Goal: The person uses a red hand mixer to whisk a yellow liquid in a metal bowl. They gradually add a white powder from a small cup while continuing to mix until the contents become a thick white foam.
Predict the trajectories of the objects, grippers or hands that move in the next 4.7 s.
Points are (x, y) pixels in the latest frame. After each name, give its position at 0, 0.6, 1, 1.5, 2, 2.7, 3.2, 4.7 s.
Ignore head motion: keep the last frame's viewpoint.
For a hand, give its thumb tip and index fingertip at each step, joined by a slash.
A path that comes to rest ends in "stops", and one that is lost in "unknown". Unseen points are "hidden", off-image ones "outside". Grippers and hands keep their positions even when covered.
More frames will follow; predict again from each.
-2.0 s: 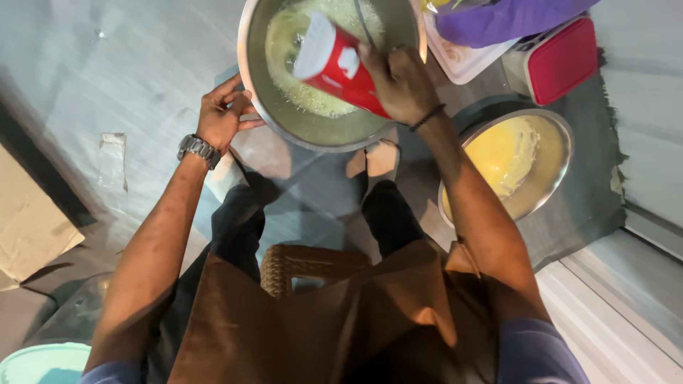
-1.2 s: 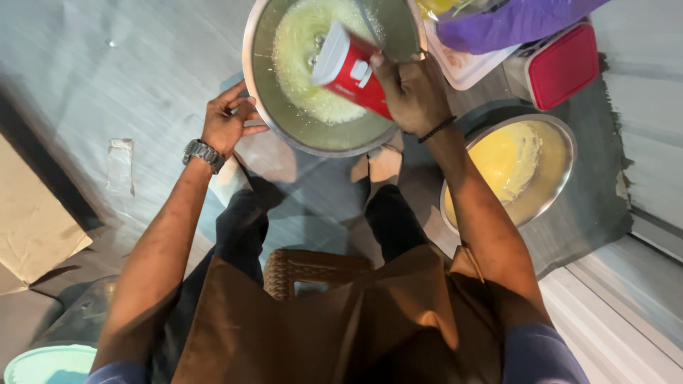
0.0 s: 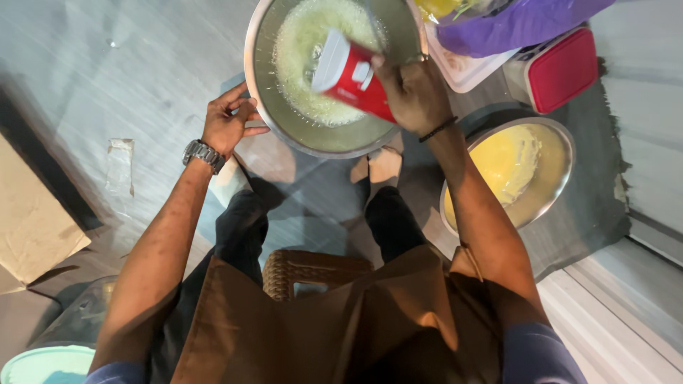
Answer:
red hand mixer: (361, 78) (390, 85) (373, 84) (375, 81) (381, 79) (383, 77) (380, 74) (391, 80)
right hand: (374, 60)/(396, 93) (404, 64)/(428, 99) (385, 65)/(407, 93) (389, 62)/(416, 94) (394, 58)/(425, 94) (399, 56)/(422, 89) (399, 55)/(421, 93) (406, 67)/(436, 97)

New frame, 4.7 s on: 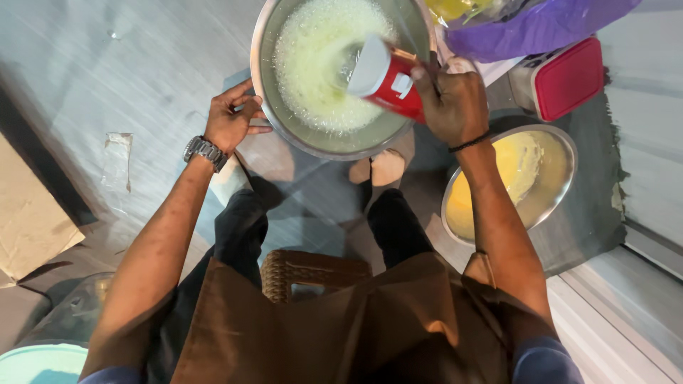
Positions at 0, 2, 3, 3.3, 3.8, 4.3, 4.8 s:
red hand mixer: (397, 82) (384, 73) (402, 97) (355, 94) (396, 96) (414, 92) (417, 66)
small white paper cup: hidden (137, 6) (217, 31) stops
left hand: (258, 101)/(258, 79) (172, 29)/outside (243, 53)/outside (241, 56)/outside (248, 53)/(205, 1) (247, 52)/(189, 0) (247, 57)/(195, 3)
right hand: (413, 70)/(441, 101) (398, 63)/(409, 87) (415, 91)/(427, 108) (363, 90)/(367, 83) (405, 90)/(432, 111) (432, 78)/(457, 108) (448, 46)/(458, 80)

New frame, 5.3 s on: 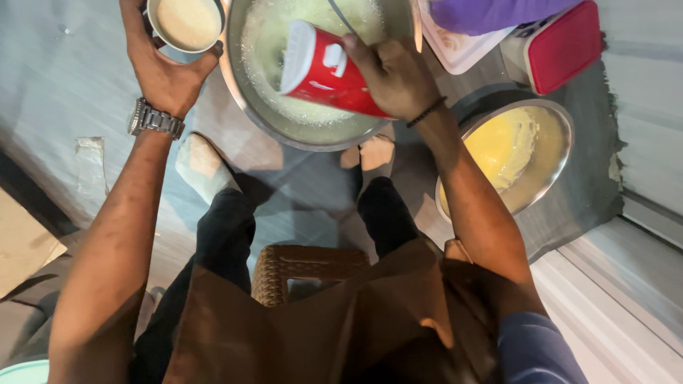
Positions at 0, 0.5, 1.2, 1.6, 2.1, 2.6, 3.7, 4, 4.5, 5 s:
red hand mixer: (333, 71) (381, 60) (408, 64) (408, 60) (405, 60) (403, 59) (401, 60) (390, 63) (350, 59) (380, 88)
small white paper cup: (186, 22) (193, 25) (243, 29) (262, 45) (282, 30) (265, 98) (284, 9) (228, 67) (184, 61) (195, 63)
left hand: (219, 48)/outside (221, 55)/outside (243, 72)/outside (256, 89)/(270, 14) (269, 65)/(296, 2) (275, 129)/(299, 72) (275, 37)/outside (254, 101)/(212, 20) (219, 100)/(148, 30) (228, 96)/(163, 30)
right hand: (353, 40)/(372, 79) (403, 41)/(426, 79) (437, 36)/(457, 78) (435, 39)/(459, 79) (434, 37)/(457, 78) (432, 35)/(452, 76) (426, 37)/(443, 82) (409, 39)/(432, 74) (373, 45)/(379, 72) (400, 67)/(422, 92)

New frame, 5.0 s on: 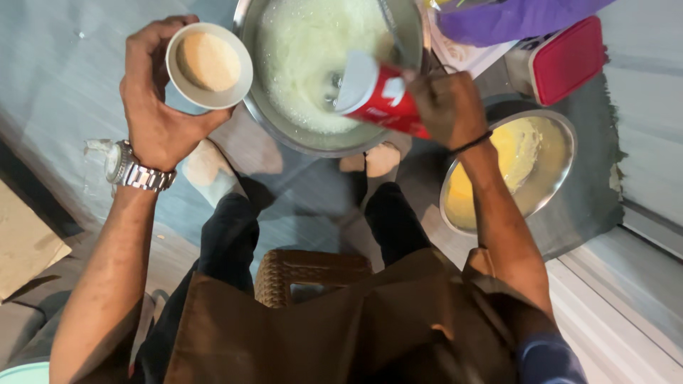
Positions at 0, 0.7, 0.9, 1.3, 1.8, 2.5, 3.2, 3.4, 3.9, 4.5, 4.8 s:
red hand mixer: (386, 96) (348, 51) (370, 104) (394, 43) (411, 76) (403, 69) (355, 71) (369, 98) (387, 87) (358, 81) (359, 84)
small white paper cup: (208, 68) (219, 70) (215, 67) (221, 62) (221, 62) (224, 61) (225, 65) (226, 65) (238, 64) stops
left hand: (239, 101)/(179, 35) (247, 98)/(191, 36) (243, 98)/(186, 34) (245, 95)/(192, 25) (242, 96)/(191, 23) (244, 91)/(190, 24) (247, 97)/(199, 26) (248, 98)/(198, 27) (256, 100)/(214, 23) (252, 98)/(208, 24) (251, 95)/(207, 26)
right hand: (407, 76)/(427, 100) (373, 49)/(390, 85) (386, 84)/(422, 116) (424, 32)/(426, 59) (435, 50)/(454, 84) (434, 50)/(446, 90) (370, 58)/(403, 90) (386, 79)/(404, 93) (399, 77)/(409, 86) (381, 68)/(385, 78) (381, 70)/(391, 89)

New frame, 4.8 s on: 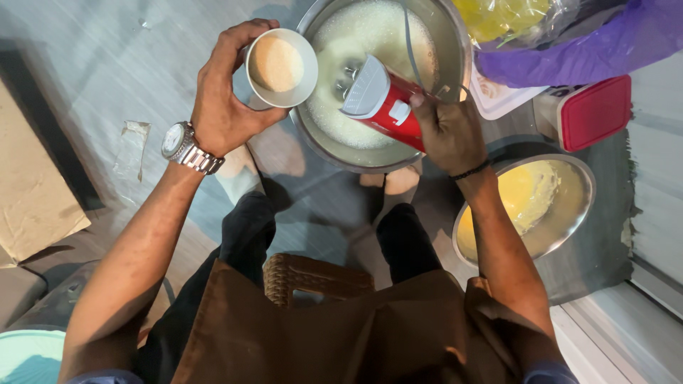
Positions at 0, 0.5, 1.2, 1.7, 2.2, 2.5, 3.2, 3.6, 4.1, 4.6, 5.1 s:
red hand mixer: (392, 106) (391, 104) (391, 103) (393, 113) (403, 122) (409, 124) (425, 126) (440, 121) (447, 119) (453, 96) (440, 81)
right hand: (415, 95)/(421, 115) (419, 95)/(432, 124) (420, 95)/(422, 116) (417, 102)/(431, 128) (426, 109)/(445, 143) (429, 110)/(448, 137) (444, 111)/(460, 135) (459, 108)/(483, 135) (469, 106)/(495, 138) (486, 80)/(487, 116) (481, 65)/(474, 111)

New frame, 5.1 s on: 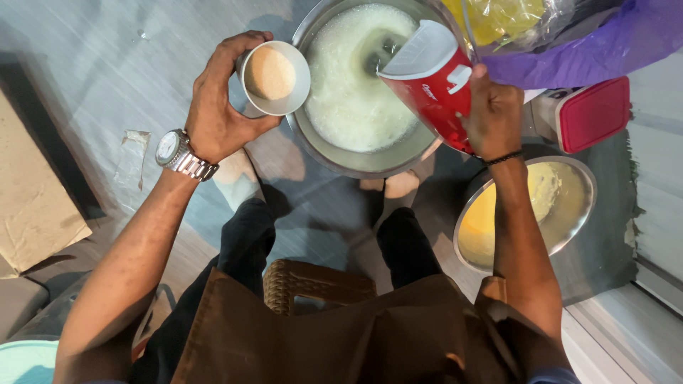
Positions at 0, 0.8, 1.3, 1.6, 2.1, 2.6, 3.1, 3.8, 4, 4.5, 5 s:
red hand mixer: (438, 85) (403, 90) (405, 91) (394, 99) (393, 119) (413, 129) (427, 131) (445, 113) (451, 106) (443, 87) (416, 79)
right hand: (478, 68)/(473, 115) (452, 64)/(431, 109) (459, 65)/(428, 107) (439, 73)/(423, 116) (424, 90)/(418, 129) (439, 107)/(450, 137) (446, 117)/(473, 138) (470, 103)/(490, 133) (481, 92)/(493, 128) (487, 73)/(479, 118) (454, 66)/(445, 116)

